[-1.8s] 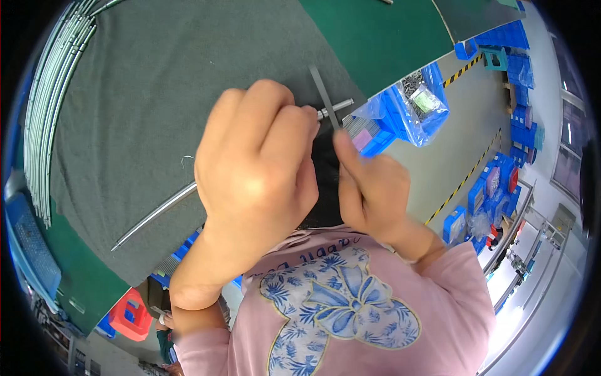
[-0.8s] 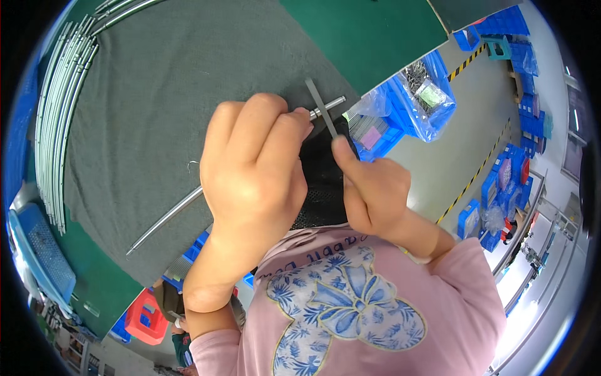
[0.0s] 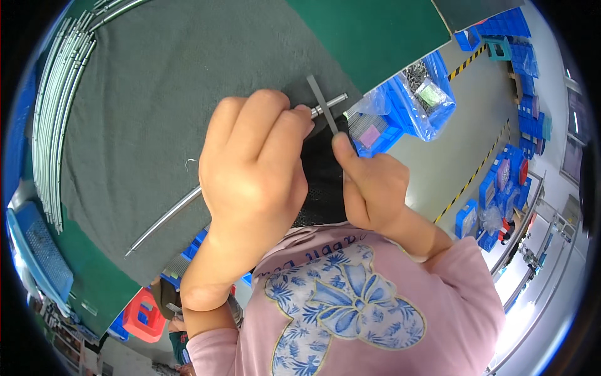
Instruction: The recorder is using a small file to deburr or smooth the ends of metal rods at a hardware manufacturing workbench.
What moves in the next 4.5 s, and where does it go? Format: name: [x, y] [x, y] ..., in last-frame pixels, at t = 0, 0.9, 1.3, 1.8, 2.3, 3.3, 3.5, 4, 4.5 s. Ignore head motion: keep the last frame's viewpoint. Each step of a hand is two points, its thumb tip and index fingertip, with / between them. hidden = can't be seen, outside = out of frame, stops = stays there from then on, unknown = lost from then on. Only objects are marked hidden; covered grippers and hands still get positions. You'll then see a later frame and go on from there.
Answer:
small flat metal file: [327, 111] [301, 91] [385, 98] [387, 80] [385, 80] [354, 71] [342, 83] [312, 112] [305, 101]
long steel rod: [195, 193] [191, 198] [187, 205] [185, 203] [188, 199] [179, 208] [178, 210] [175, 203] [177, 195]
dark gray cloth: [178, 108] [178, 108] [178, 108] [186, 82] [190, 82] [190, 78] stops
left hand: [288, 136]/[303, 110] [285, 128]/[293, 116] [280, 127]/[284, 122] [279, 127]/[281, 119] [282, 125]/[286, 119] [282, 127]/[276, 118] [281, 125]/[279, 117] [280, 122]/[286, 108] [280, 121]/[289, 110]
right hand: [345, 164]/[331, 123] [336, 151]/[318, 112] [368, 138]/[371, 99] [320, 118]/[339, 118] [345, 106]/[365, 113] [323, 115]/[343, 93] [391, 90]/[407, 77] [340, 143]/[326, 140] [328, 153]/[324, 122]

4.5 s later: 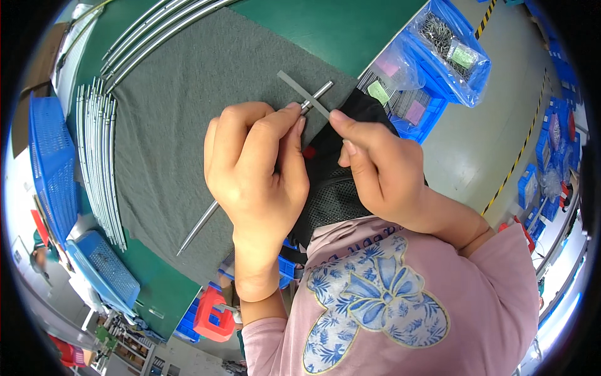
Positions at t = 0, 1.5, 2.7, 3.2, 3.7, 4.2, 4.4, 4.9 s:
small flat metal file: [312, 101] [316, 91] [314, 76] [312, 79] [349, 112] [328, 91] [312, 72] [319, 80]
long steel rod: [213, 207] [222, 206] [225, 205] [225, 205] [228, 204] stops
left hand: [293, 125]/[293, 115] [301, 122]/[297, 115] [298, 130]/[297, 112] [297, 133]/[298, 115] stops
right hand: [348, 144]/[334, 116] [375, 147]/[337, 108] [360, 142]/[328, 105] [363, 137]/[328, 103] [394, 161]/[360, 124] [372, 148]/[338, 111] [367, 143]/[331, 106] [359, 131]/[328, 101]

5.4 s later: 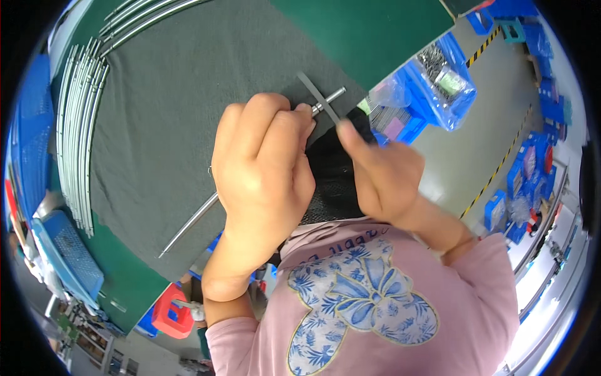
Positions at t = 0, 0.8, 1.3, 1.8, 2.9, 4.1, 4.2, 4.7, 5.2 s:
small flat metal file: [324, 103] [393, 84] [355, 76] [308, 71] hidden [213, 107] [194, 133] [210, 111] [465, 44]
long steel rod: [213, 198] [203, 202] [205, 197] [207, 208] outside outside stops
long steel rod: hidden hidden hidden hidden [108, 119] [108, 134] [111, 129] [113, 125] [209, 176]
left hand: [299, 126]/[303, 119] [287, 119]/[288, 117] [290, 116]/[290, 114] [303, 132]/[303, 128] [101, 132]/[97, 129] [107, 142]/[99, 145] [112, 141]/[104, 142] [112, 137]/[104, 138] [184, 209]/[179, 185]
right hand: [350, 151]/[333, 112] [339, 109]/[348, 107] [328, 85]/[353, 92] [331, 93]/[346, 110] outside [247, 108]/[246, 95] [227, 141]/[223, 130] [247, 136]/[252, 122] [447, 62]/[449, 63]

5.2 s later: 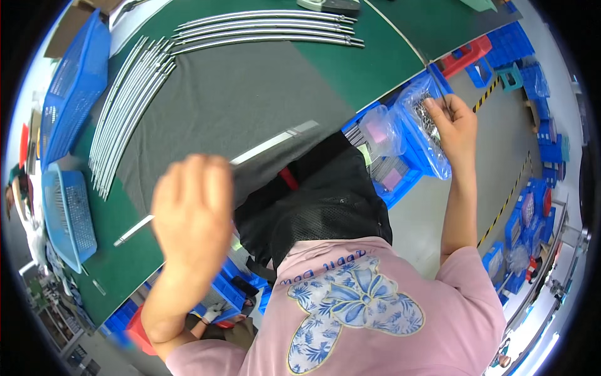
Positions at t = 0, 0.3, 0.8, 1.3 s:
small flat metal file: [438, 86] [407, 99] [337, 132] [337, 135]
long steel rod: [239, 161] [276, 154] [218, 192] [233, 185]
left hand: [211, 184]/[216, 159] [255, 180]/[263, 155] [298, 149]/[300, 134] [310, 143]/[310, 136]
right hand: [423, 103]/[426, 105] [380, 141]/[373, 126] [362, 163]/[351, 137] [365, 171]/[352, 144]

